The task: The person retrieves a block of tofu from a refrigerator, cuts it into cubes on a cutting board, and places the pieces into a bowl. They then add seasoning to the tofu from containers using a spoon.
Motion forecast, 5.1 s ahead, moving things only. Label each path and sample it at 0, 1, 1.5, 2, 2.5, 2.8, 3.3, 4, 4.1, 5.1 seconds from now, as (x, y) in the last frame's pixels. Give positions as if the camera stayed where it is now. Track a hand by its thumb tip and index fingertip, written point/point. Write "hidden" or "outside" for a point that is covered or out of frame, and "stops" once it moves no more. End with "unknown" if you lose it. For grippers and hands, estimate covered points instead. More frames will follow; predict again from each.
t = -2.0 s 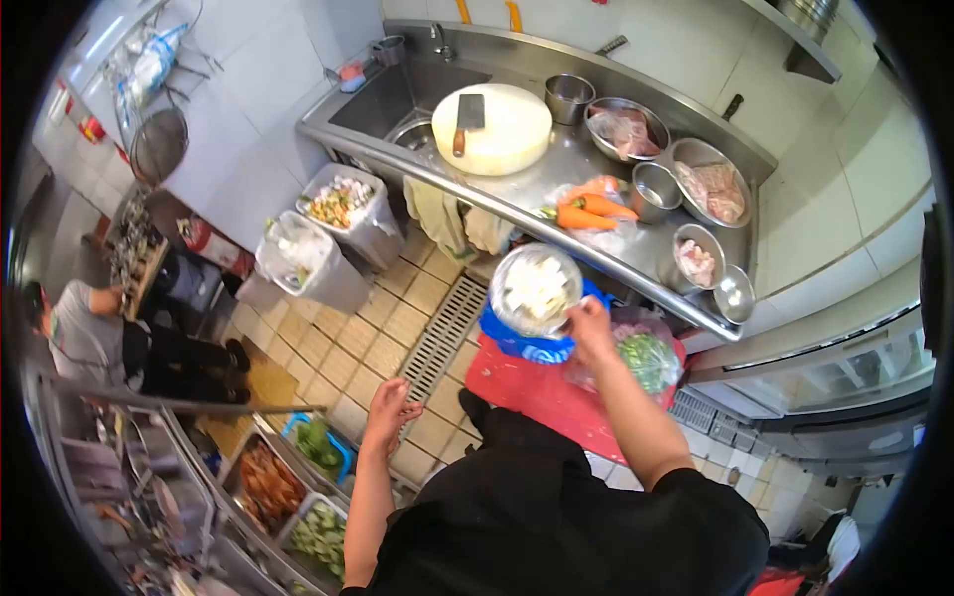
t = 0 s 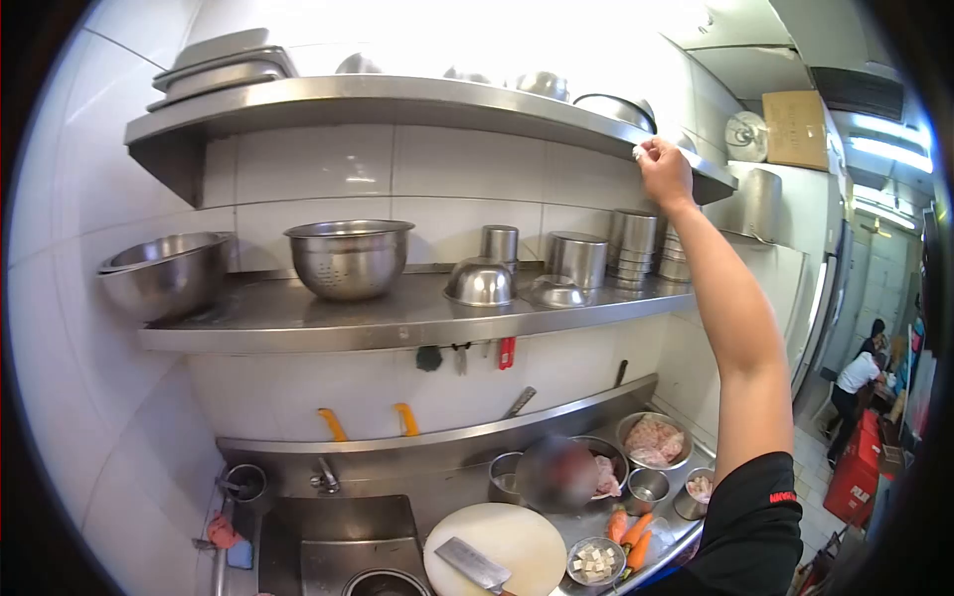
small shallow metal dish: (596, 562) (596, 562) (596, 562) (596, 562) (596, 562) (592, 563) (592, 509) (557, 476) (587, 474) outside
tofu cubes: (595, 562) (595, 562) (595, 562) (595, 562) (595, 562) (591, 564) (591, 508) (525, 526) stops
steel mixing bowl: (616, 112) (644, 94) (775, 158) (668, 493) (523, 520) stops
left hand: (276, 594)/(274, 586) (393, 580)/(383, 572) (395, 589)/(386, 582) (433, 570)/(429, 561) (472, 592)/(470, 582) (456, 585)/(455, 580) (488, 536)/(481, 537) (492, 533)/(486, 536) (486, 531)/(480, 533) (469, 539)/(460, 534)
right hand: (645, 144)/(649, 143) (668, 103)/(672, 101) (783, 184)/(780, 186) (684, 526)/(682, 530) (590, 535)/(595, 540) (605, 580)/(605, 578) (611, 519)/(605, 512) (581, 488)/(582, 484) (598, 495)/(599, 491) outside

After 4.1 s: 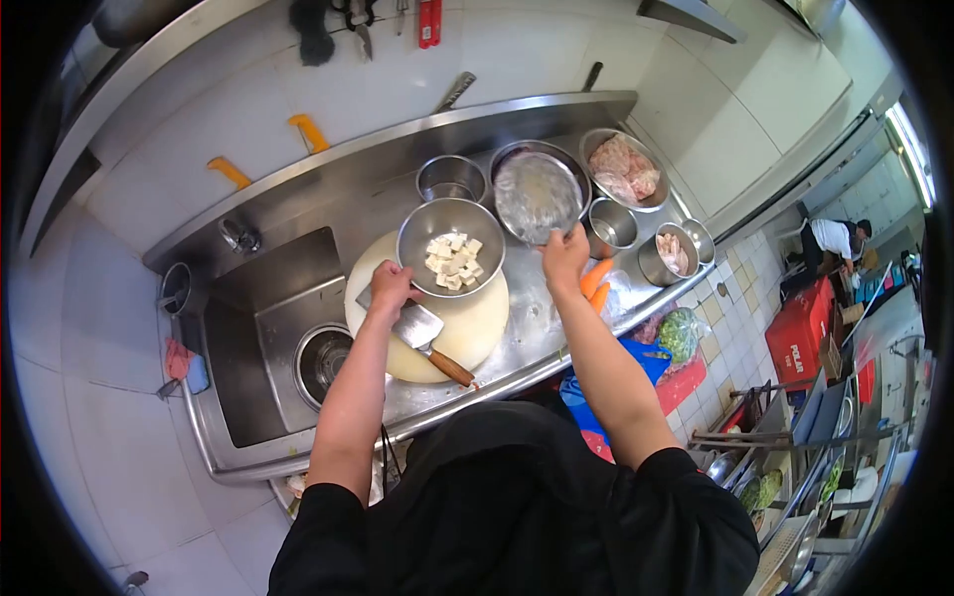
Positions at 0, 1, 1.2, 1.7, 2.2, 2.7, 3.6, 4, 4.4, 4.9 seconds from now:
small shallow metal dish: (537, 195) (638, 400) (696, 483) hidden (831, 547) (848, 496) hidden hidden hidden hidden
glass refrigerator door: hidden hidden (790, 191) (790, 191) (790, 191) (790, 191) (788, 172) (790, 178) (835, 205) (762, 255)
left hand: (411, 267)/(404, 272) (389, 284)/(379, 277) (440, 291)/(433, 282) (678, 442)/(685, 423) (748, 389)/(750, 379) (795, 345)/(799, 332) (772, 163)/(767, 159) (787, 182)/(779, 175) (821, 260)/(822, 244) (763, 270)/(748, 267)
right hand: (549, 229)/(551, 222) (647, 427)/(645, 427) (689, 506)/(688, 506) unknown

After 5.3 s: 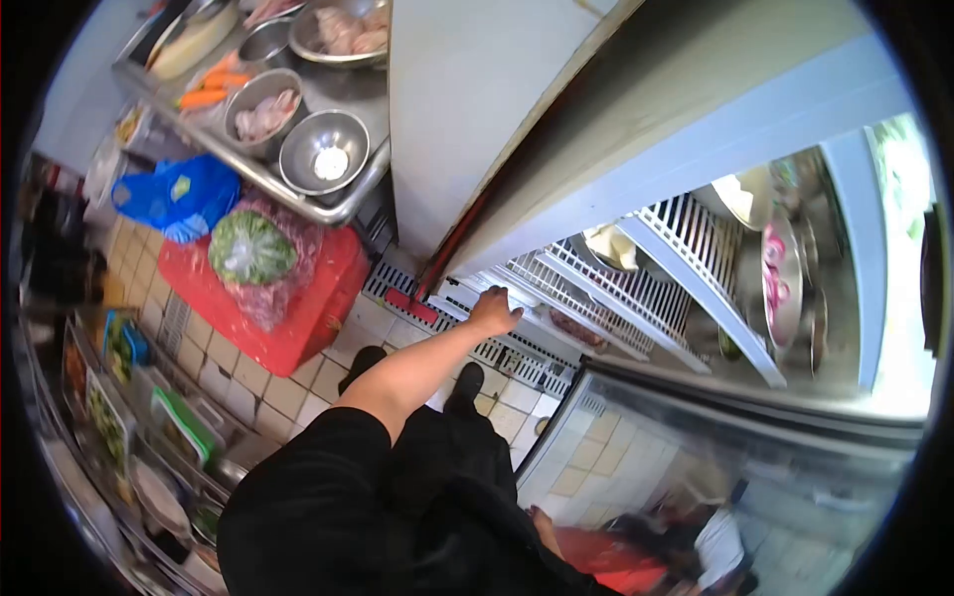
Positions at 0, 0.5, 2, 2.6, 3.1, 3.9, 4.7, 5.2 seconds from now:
tofu block: hidden hidden (442, 381) (454, 365) (462, 336) (463, 346) (456, 388) (453, 388)
tofu block: hidden hidden (539, 249) (540, 253) (534, 303) (464, 365) (439, 393) (437, 398)
left hand: (521, 307)/(501, 286) (537, 257)/(532, 249) (442, 381)/(440, 368) (446, 371)/(457, 350) (464, 338)/(460, 322) (455, 365)/(465, 340) (429, 390)/(445, 370) (429, 394)/(445, 376)
right hand: (529, 501)/(526, 502) (577, 390)/(574, 392) (535, 234)/(539, 224) (533, 258)/(545, 235) (540, 297)/(537, 289) (541, 272)/(545, 263) (569, 263)/(578, 260) (589, 270)/(596, 274)

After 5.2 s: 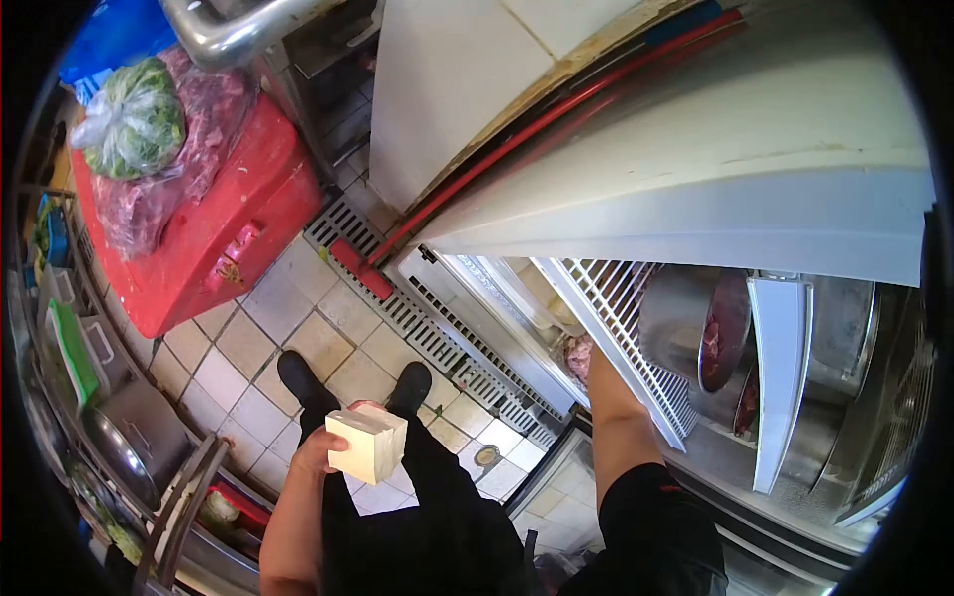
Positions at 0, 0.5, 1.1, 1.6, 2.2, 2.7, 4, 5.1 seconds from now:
tofu block: (388, 438) (389, 443) (119, 495) hidden hidden hidden hidden hidden
tofu block: hidden hidden (544, 403) (372, 457) (123, 253) (214, 578) hidden hidden
right hand: (620, 294)/(626, 301) (621, 280)/(627, 289) (542, 389)/(553, 395) (348, 446)/(403, 445) (112, 239)/(143, 267) (205, 575)/outside unknown

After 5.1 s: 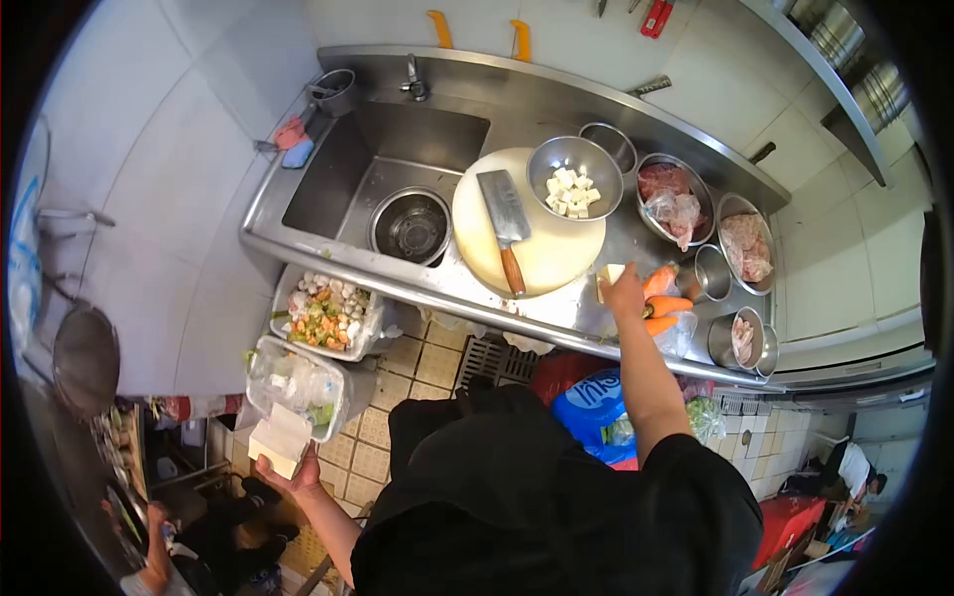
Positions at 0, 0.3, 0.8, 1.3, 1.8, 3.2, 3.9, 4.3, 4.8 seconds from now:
tofu block: (289, 428) (327, 313) (408, 211) (498, 252) (538, 262) (467, 177) (544, 250) (539, 256) (536, 258)
tofu block: (276, 448) (308, 314) (385, 210) (516, 235) (547, 241) (508, 180) stops
cleaver with wooden handle: (504, 218) (504, 218) (532, 229) (598, 304) (625, 320) (583, 306) (563, 272) (563, 260) (557, 264)
left hand: (258, 454)/(261, 420) (283, 309)/(314, 285) (376, 189)/(411, 187) (521, 223)/(528, 214) (557, 245)/(543, 209) (471, 195)/(473, 164) (538, 275)/(537, 222) (537, 268)/(541, 237) (536, 270)/(542, 239)
right hand: (605, 277)/(631, 261) (533, 275)/(553, 253) (538, 278)/(552, 262) (583, 358)/(596, 341) (613, 370)/(622, 354) (576, 358)/(586, 338) (568, 322)/(576, 306) (573, 319)/(582, 307) (567, 320)/(578, 314)

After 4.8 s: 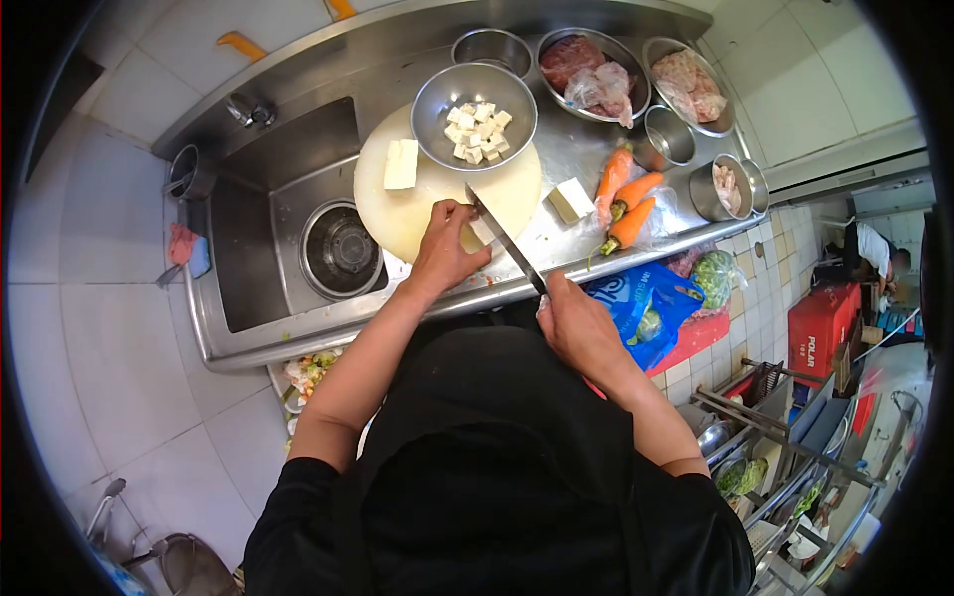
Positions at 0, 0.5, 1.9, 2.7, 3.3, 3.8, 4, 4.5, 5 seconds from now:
tofu block: (479, 232) (476, 233) (487, 227) (483, 218) (450, 246) (451, 238) (455, 234) (460, 233) (444, 241)
cleaver with wooden handle: (505, 241) (500, 241) (502, 246) (566, 229) (516, 251) (486, 238) (489, 233) (496, 241) (490, 243)
left hand: (485, 246)/(473, 209) (485, 247)/(471, 212) (475, 227)/(486, 213) (493, 247)/(473, 176) (448, 271)/(433, 224) (456, 260)/(425, 222) (464, 252)/(431, 213) (473, 244)/(440, 209) (455, 264)/(420, 217)
right hand: (547, 300)/(555, 287) (536, 296)/(543, 283) (536, 289)/(543, 278) (596, 290)/(602, 280) (550, 296)/(556, 286) (526, 284)/(534, 277) (529, 278)/(536, 270) (536, 284)/(542, 276) (536, 292)/(542, 281)

